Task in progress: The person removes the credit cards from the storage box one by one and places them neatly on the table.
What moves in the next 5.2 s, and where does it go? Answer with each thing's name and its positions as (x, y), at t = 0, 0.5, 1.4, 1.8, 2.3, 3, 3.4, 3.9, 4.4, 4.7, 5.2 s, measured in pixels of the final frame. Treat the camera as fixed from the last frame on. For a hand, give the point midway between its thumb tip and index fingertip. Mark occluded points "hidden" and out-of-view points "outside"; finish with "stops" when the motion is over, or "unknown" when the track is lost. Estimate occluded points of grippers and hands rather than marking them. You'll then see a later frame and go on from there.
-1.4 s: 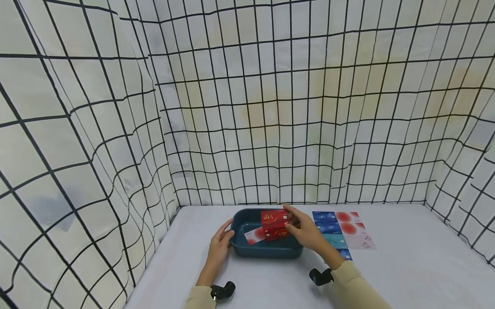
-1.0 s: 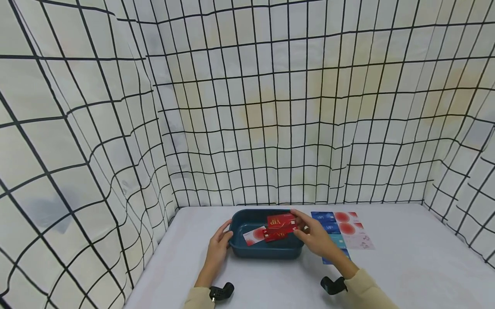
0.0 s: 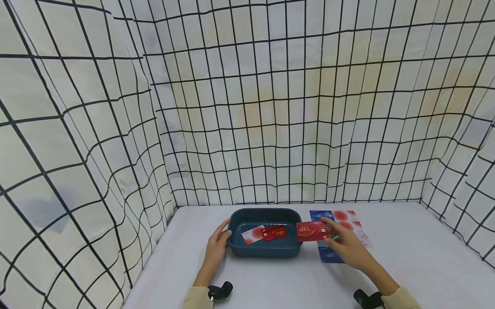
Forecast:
red VIP card: (312, 231) (327, 233) (343, 237) (348, 242) (355, 246) (362, 251) (365, 253) stops
right hand: (312, 228) (326, 229) (341, 234) (346, 239) (354, 242) (361, 246) (363, 249) (361, 250) stops

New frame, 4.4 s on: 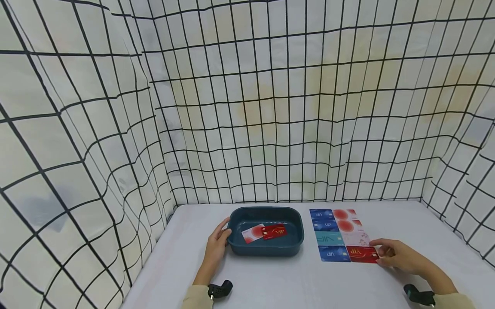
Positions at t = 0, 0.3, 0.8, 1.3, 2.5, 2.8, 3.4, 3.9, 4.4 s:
right hand: (361, 251) (361, 251) (361, 251) (361, 251) (341, 238) (325, 237) (285, 230) (259, 226) (259, 226)

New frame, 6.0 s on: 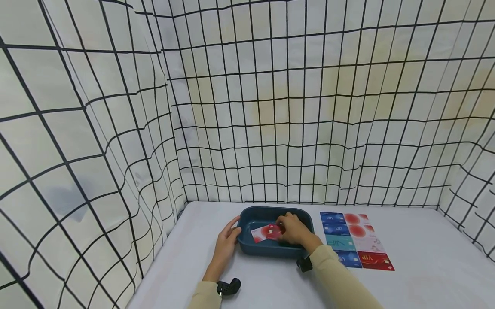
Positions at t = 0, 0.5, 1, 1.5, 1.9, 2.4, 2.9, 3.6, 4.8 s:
red VIP card: (276, 232) (276, 231) (275, 233) (275, 234) (274, 229) (275, 229) (274, 225) (273, 219) (297, 218)
right hand: (266, 231) (264, 231) (266, 231) (268, 231) (267, 230) (266, 228) (266, 223) (267, 217) (292, 215)

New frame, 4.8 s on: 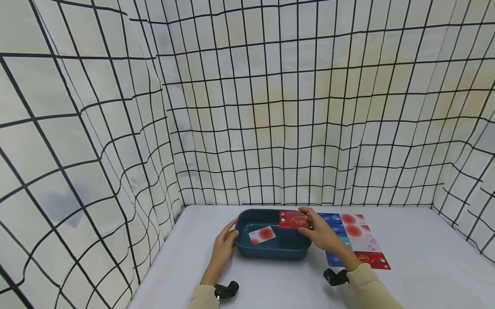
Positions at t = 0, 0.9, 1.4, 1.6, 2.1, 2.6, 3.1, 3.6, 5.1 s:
red VIP card: (294, 219) (318, 228) (329, 233) (334, 237) (340, 248) (344, 259) (347, 267) (349, 273) (348, 276)
right hand: (288, 217) (313, 227) (323, 232) (327, 235) (334, 246) (337, 256) (339, 265) (344, 271) (343, 275)

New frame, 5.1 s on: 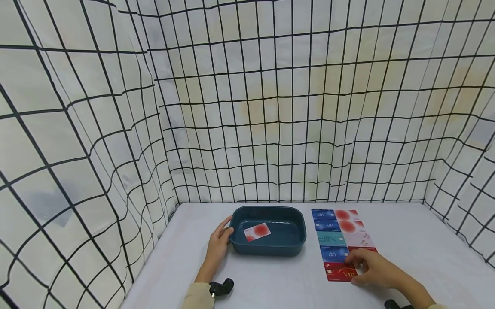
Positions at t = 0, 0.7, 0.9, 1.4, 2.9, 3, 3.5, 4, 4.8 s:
right hand: (337, 270) (337, 270) (337, 269) (336, 267) (251, 227) (251, 228) (250, 229) (251, 231) (252, 233)

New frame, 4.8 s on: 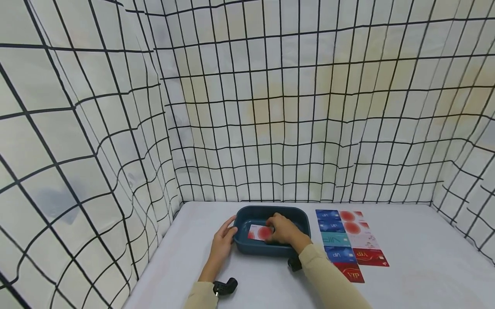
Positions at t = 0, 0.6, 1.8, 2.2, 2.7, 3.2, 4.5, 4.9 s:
white card with red circle: (261, 233) (260, 230) (261, 225) (261, 219) (269, 218) (289, 230) (353, 255) (366, 262)
right hand: (256, 233) (255, 231) (255, 222) (255, 216) (264, 215) (284, 227) (348, 251) (361, 257)

